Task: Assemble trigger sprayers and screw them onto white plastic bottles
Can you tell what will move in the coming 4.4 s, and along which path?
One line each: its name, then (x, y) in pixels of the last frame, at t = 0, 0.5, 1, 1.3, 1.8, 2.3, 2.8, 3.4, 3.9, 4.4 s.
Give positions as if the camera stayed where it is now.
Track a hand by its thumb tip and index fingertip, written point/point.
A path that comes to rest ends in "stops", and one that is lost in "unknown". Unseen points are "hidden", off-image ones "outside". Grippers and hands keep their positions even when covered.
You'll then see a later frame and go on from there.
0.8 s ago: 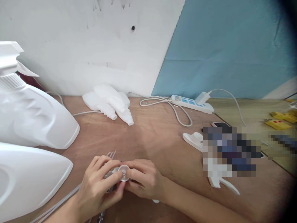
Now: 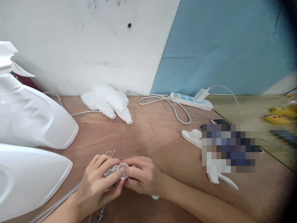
white trigger sprayer head: (121, 172) (121, 172) (121, 169) (121, 172) (122, 168) (122, 167) (123, 166) (123, 168) (123, 166) (117, 161)
left hand: (119, 174)/(126, 174) (118, 175)/(125, 170) (122, 177)/(123, 163) (124, 179)/(123, 166) (123, 178)/(121, 163) (117, 171)/(121, 164) (118, 171)/(122, 164) (118, 172)/(121, 166) (118, 172)/(122, 165) (116, 167)/(114, 159)
right hand: (122, 179)/(121, 176) (122, 180)/(122, 174) (122, 176)/(122, 169) (126, 175)/(122, 172) (119, 175)/(122, 167) (119, 174)/(125, 165) (120, 173)/(125, 166) (121, 174)/(125, 171) (122, 170)/(127, 164) (116, 222)/(111, 220)

